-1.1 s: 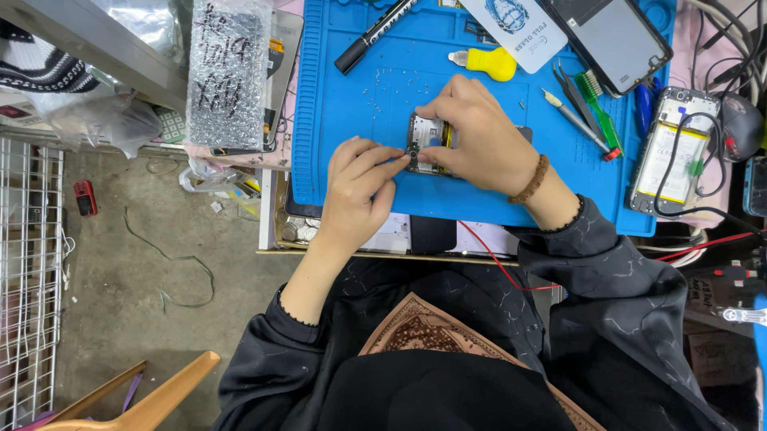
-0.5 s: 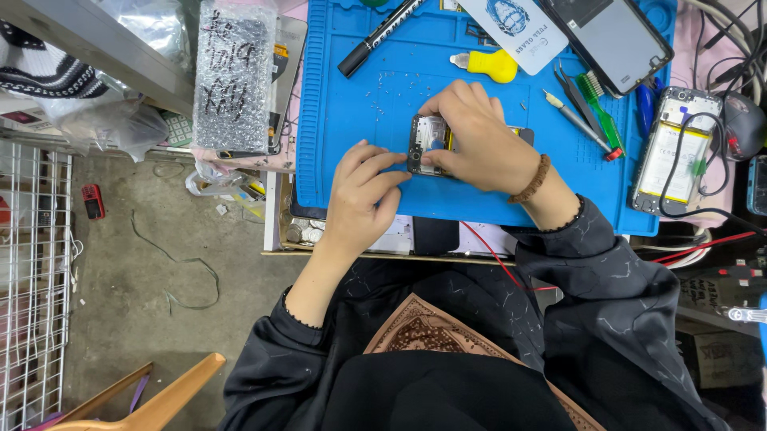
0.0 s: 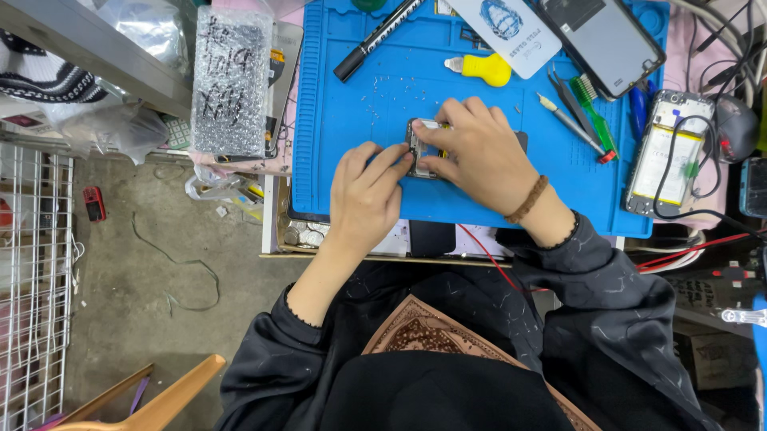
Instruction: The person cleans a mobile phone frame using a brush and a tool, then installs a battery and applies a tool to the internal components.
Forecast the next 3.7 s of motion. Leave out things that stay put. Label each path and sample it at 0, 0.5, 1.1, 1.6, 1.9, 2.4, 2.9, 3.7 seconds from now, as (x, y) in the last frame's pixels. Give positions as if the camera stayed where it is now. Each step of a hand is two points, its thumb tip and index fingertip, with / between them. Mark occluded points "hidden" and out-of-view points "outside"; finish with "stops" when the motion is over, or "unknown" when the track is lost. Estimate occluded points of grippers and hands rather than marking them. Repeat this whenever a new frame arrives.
silver screwdriver with red cap: (575, 127) (575, 127) (575, 127) (584, 129) (587, 115) (504, 73) (484, 67) (498, 94)
left hand: (394, 180)/(409, 157) (410, 176)/(429, 142) (436, 166)/(433, 147) (433, 166)/(432, 141) (434, 165)/(431, 140) (437, 166)/(431, 133) stops
right hand: (423, 167)/(413, 129) (461, 136)/(435, 131) (617, 112)/(609, 107) (588, 147)/(595, 135) (601, 133)/(606, 122) (522, 64)/(530, 52) (505, 57)/(506, 52) (526, 77)/(521, 70)

